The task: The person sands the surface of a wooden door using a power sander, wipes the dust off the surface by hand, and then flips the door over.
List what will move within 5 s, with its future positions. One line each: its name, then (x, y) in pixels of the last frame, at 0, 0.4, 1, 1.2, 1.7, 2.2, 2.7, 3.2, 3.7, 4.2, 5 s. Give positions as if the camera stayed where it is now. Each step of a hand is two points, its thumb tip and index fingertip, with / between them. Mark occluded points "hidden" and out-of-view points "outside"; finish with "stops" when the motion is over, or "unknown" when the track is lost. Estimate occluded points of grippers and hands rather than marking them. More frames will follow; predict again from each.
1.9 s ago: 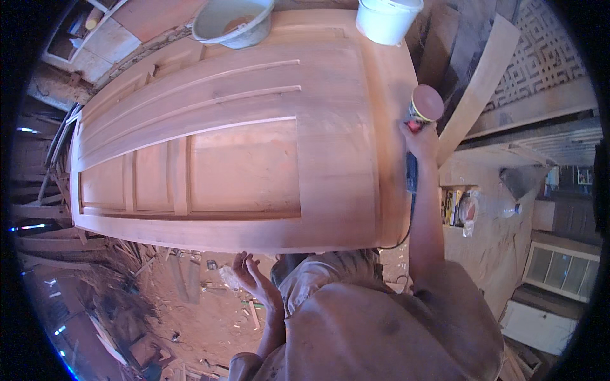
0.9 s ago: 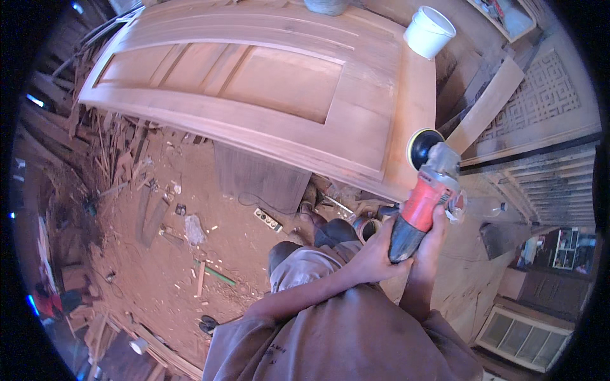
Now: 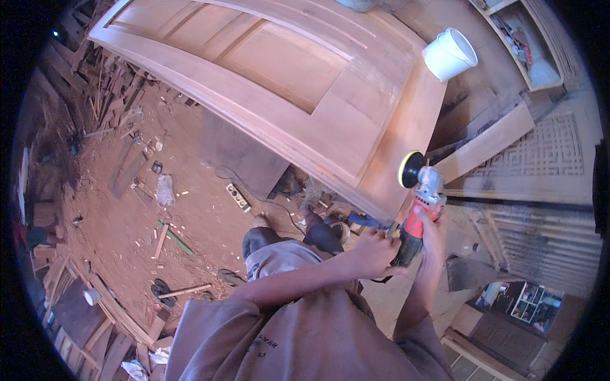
red and black power sander: (419, 215) (454, 108) (436, 65) (433, 70) (432, 74) (432, 76) (431, 80) (431, 99) (421, 111) (401, 124) (370, 161)
left hand: (402, 269)/(400, 234) (465, 133)/(458, 117) (449, 42)/(440, 42) (447, 51)/(438, 50) (439, 50)/(435, 49) (437, 50)/(433, 50) (435, 54)/(429, 53) (433, 73)/(425, 69) (426, 93)/(418, 86) (414, 116)/(401, 108) (384, 154)/(371, 145)
right hand: (420, 206)/(426, 197) (447, 100)/(448, 90) (429, 58)/(427, 54) (425, 58)/(424, 55) (423, 59)/(423, 58) (422, 61)/(424, 58) (419, 68)/(420, 61) (418, 91)/(419, 82) (412, 109)/(410, 96) (398, 131)/(397, 119) (368, 173)/(371, 155)

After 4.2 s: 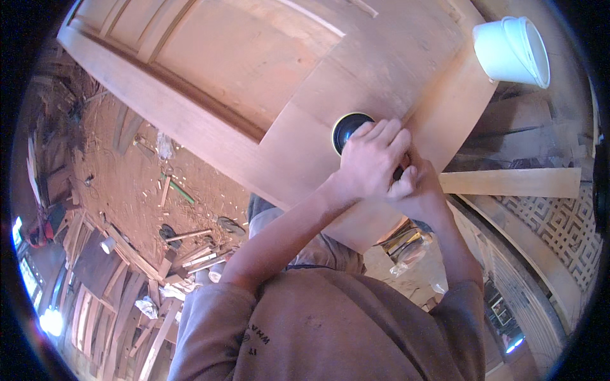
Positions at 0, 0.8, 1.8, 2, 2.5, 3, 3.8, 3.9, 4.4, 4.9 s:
red and black power sander: (393, 171) (328, 221) (438, 97) (454, 91) (468, 42) (445, 66) (341, 167) (339, 171) (268, 251) (290, 250)
left hand: (414, 173)/(398, 150) (340, 229)/(328, 209) (458, 74)/(446, 62) (470, 55)/(457, 44) (482, 9)/(468, 2) (454, 26)/(439, 16) (351, 138)/(334, 120) (346, 143)/(329, 125) (258, 251)/(247, 236) (308, 294)/(286, 246)
right hand: (385, 179)/(394, 153) (324, 229)/(338, 201) (423, 98)/(432, 78) (436, 81)/(444, 65) (450, 24)/(454, 18) (423, 50)/(429, 29) (333, 163)/(342, 123) (330, 168)/(339, 128) (262, 252)/(275, 218) (307, 257)/(303, 227)

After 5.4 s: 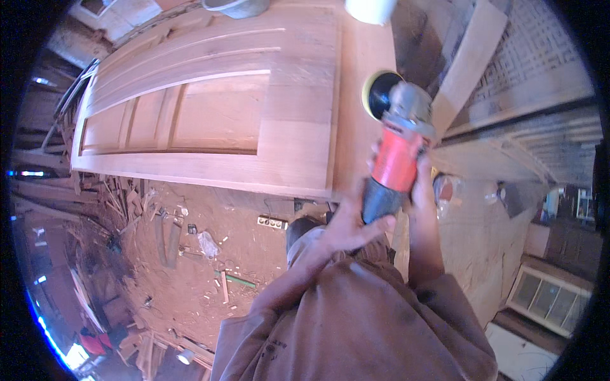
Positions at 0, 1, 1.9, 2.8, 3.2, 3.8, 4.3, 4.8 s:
red and black power sander: (396, 158) (390, 109) (386, 113) (389, 118) (388, 115) stops
left hand: (395, 222)/(381, 178) (324, 148)/(303, 123) (334, 124)/(327, 100) (341, 38)/(335, 23) (335, 86)/(333, 64) (327, 117)/(332, 94) (326, 81)/(323, 60) (318, 160)/(331, 134)
right hand: (429, 148)/(388, 132) (379, 115)/(403, 100) (376, 117)/(402, 104) (378, 123)/(402, 110) (377, 120)/(402, 107) stops

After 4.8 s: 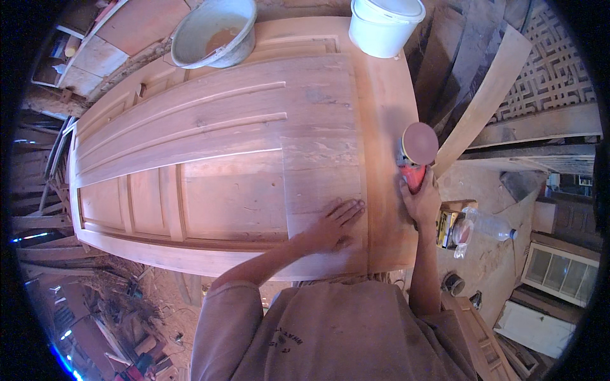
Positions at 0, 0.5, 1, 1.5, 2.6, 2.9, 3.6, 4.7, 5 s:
red and black power sander: (414, 175) (413, 175) (412, 175) (414, 170) (440, 279) (433, 284) (381, 296) (361, 272) (323, 265)
left hand: (351, 238)/(361, 210) (346, 143)/(341, 117) (352, 169)/(349, 141) (363, 265)/(368, 242) (435, 288)/(432, 272) (430, 296)/(424, 276) (407, 306)/(401, 291) (392, 266)/(380, 259) (344, 260)/(331, 255)
right hand: (404, 181)/(429, 165) (404, 182)/(429, 165) (404, 182)/(428, 165) (405, 180)/(423, 165) (446, 298)/(443, 273) (438, 296)/(436, 271) (373, 306)/(383, 285) (354, 276)/(361, 259) (313, 274)/(321, 256)

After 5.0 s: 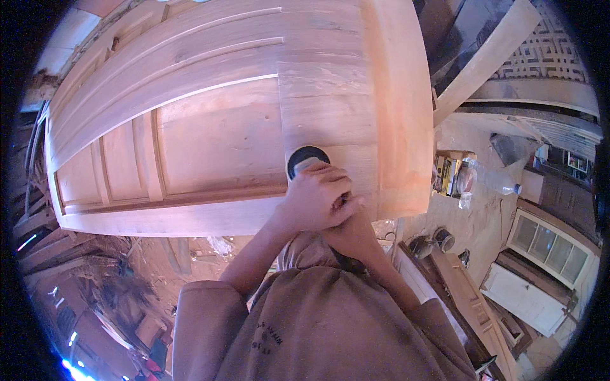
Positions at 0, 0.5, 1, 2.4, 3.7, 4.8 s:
red and black power sander: (332, 210) (373, 197) (317, 171) (367, 133) (335, 98) (310, 52)
left hand: (359, 201)/(341, 196) (417, 177)/(397, 173) (347, 138)/(320, 141) (413, 101)/(389, 100) (369, 51)/(349, 57) (333, 3)/(318, 16)
right hand: (318, 222)/(325, 200) (371, 186)/(374, 174) (302, 167)/(313, 153) (363, 115)/(367, 109) (316, 88)/(328, 82) (295, 34)/(312, 35)

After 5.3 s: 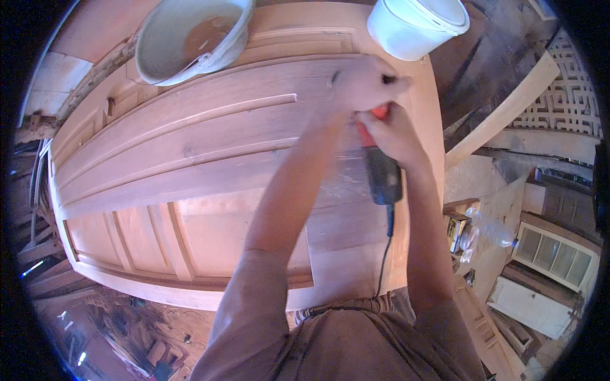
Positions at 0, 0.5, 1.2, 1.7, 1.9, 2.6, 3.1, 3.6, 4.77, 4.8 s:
red and black power sander: (374, 131) (351, 105) (445, 182) (461, 256) (449, 266) (447, 259) (430, 236) (426, 241) (423, 270) (423, 270)
left hand: (409, 84)/(388, 87) (379, 53)/(355, 61) (425, 178)/(418, 154) (354, 286)/(356, 259) (363, 265)/(372, 236) (372, 206)/(368, 172) (345, 302)/(349, 290) (298, 287)/(278, 274) (317, 336)/(314, 333) (314, 337)/(312, 333)
right hand: (356, 114)/(362, 108) (326, 84)/(339, 88) (468, 169)/(441, 161) (473, 258)/(458, 231) (459, 269)/(449, 244) (438, 260)/(458, 243) (421, 232)/(449, 220) (418, 238)/(445, 226) (358, 287)/(360, 278) (357, 288)/(359, 279)

